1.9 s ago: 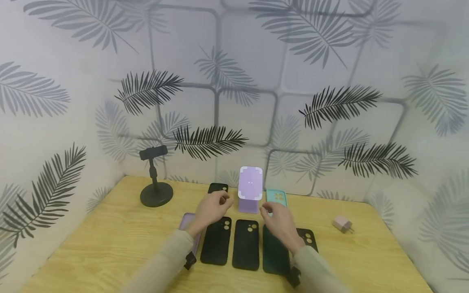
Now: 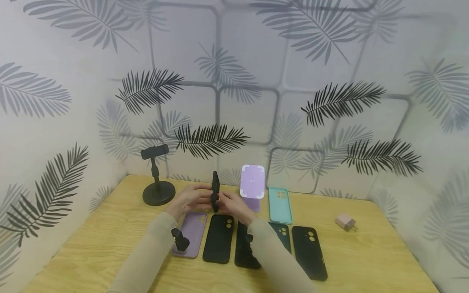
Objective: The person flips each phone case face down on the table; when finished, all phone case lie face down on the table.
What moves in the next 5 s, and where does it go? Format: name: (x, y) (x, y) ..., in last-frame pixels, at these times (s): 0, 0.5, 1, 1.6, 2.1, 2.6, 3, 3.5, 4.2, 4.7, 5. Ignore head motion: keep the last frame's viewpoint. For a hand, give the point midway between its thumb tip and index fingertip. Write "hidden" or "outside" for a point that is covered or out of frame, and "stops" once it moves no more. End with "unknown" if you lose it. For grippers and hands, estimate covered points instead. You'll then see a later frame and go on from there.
left hand: (215, 186) (218, 191) (213, 193) (211, 193) (206, 191) (196, 203) (191, 210) (190, 217) (186, 210) (190, 205) (195, 208)
right hand: (220, 191) (222, 188) (224, 194) (226, 198) (225, 197) (213, 214) (211, 219) (207, 223) (200, 225) (197, 218) (194, 215)

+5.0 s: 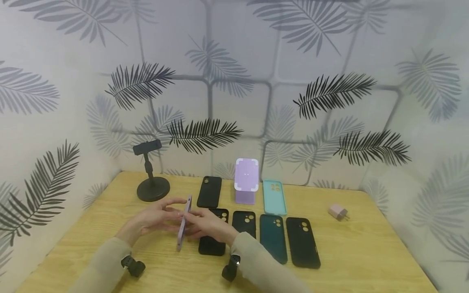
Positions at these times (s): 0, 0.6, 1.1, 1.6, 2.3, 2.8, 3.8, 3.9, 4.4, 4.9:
lavender phone case: (184, 223) (181, 225) (182, 227) (181, 228) (178, 236) stops
black phone case: (213, 241) (213, 241) (213, 241) (213, 241) (213, 241) (213, 241) (213, 241) (214, 233) (209, 232) (207, 229)
left hand: (190, 203) (189, 209) (186, 212) (184, 212) (183, 208) (199, 208) (209, 212) (208, 211) (207, 206) (210, 201)
right hand: (188, 210) (192, 214) (196, 215) (197, 218) (202, 216) (212, 215) (229, 220) (228, 220) (222, 220) (217, 217)

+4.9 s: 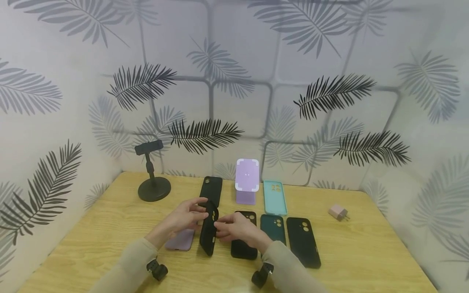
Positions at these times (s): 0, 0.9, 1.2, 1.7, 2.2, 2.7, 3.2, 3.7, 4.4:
black phone case: (209, 228) (214, 227) (215, 228) (214, 228) (212, 229) (211, 239) stops
black phone case: (243, 244) (243, 244) (243, 244) (243, 244) (243, 244) (243, 244) (243, 244) (244, 235) (238, 230)
left hand: (211, 201) (216, 212) (216, 212) (212, 212) (210, 211) (215, 206) (229, 214) (236, 217) (233, 209)
right hand: (218, 216) (221, 213) (225, 215) (227, 215) (227, 219) (240, 214) (257, 215) (258, 221) (249, 221)

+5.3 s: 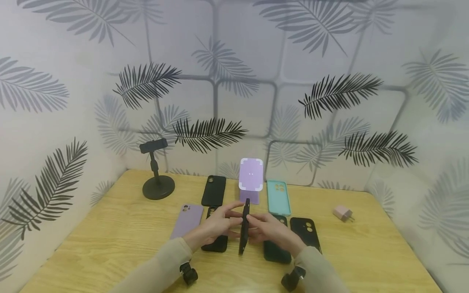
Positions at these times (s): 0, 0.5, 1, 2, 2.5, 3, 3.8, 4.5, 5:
black phone case: (244, 227) (247, 227) (248, 228) (246, 231) (247, 241) stops
dark teal phone case: (276, 248) (276, 248) (276, 248) (276, 248) (276, 248) (276, 248) (276, 248) (274, 235) (269, 231)
left hand: (244, 206) (246, 215) (246, 216) (240, 215) (242, 211) (251, 210) (265, 219) (262, 212) (263, 210)
right hand: (245, 211) (249, 210) (253, 212) (257, 221) (262, 219) (280, 217) (288, 225) (282, 225) (274, 220)

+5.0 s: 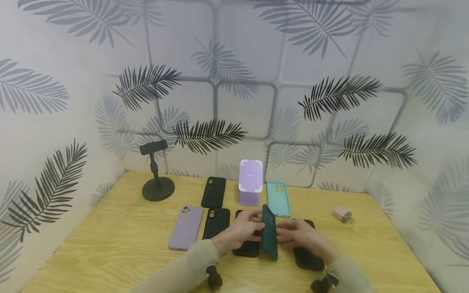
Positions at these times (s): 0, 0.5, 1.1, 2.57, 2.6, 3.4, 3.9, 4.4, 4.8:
dark teal phone case: (269, 233) (271, 233) (277, 234) (276, 250) stops
black phone case: (308, 254) (308, 254) (308, 254) (308, 254) (308, 254) (308, 254) (308, 254) (308, 245) (308, 242)
left hand: (263, 211) (270, 216) (271, 221) (272, 221) (272, 220) (288, 223) (296, 228) (295, 226) (293, 222)
right hand: (273, 221) (271, 215) (281, 214) (287, 224) (287, 224) (308, 228) (311, 232) (311, 231) (309, 228)

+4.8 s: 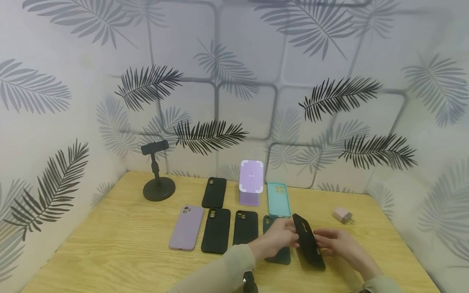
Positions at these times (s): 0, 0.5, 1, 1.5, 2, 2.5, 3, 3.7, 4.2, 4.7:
left hand: (294, 222) (297, 221) (302, 226) (300, 230) (298, 230) (296, 229) (293, 225) (279, 207) (271, 199) (272, 199)
right hand: (310, 228) (306, 223) (305, 222) (308, 221) (312, 223) (313, 230) (313, 230) (298, 215) (293, 206) (289, 205)

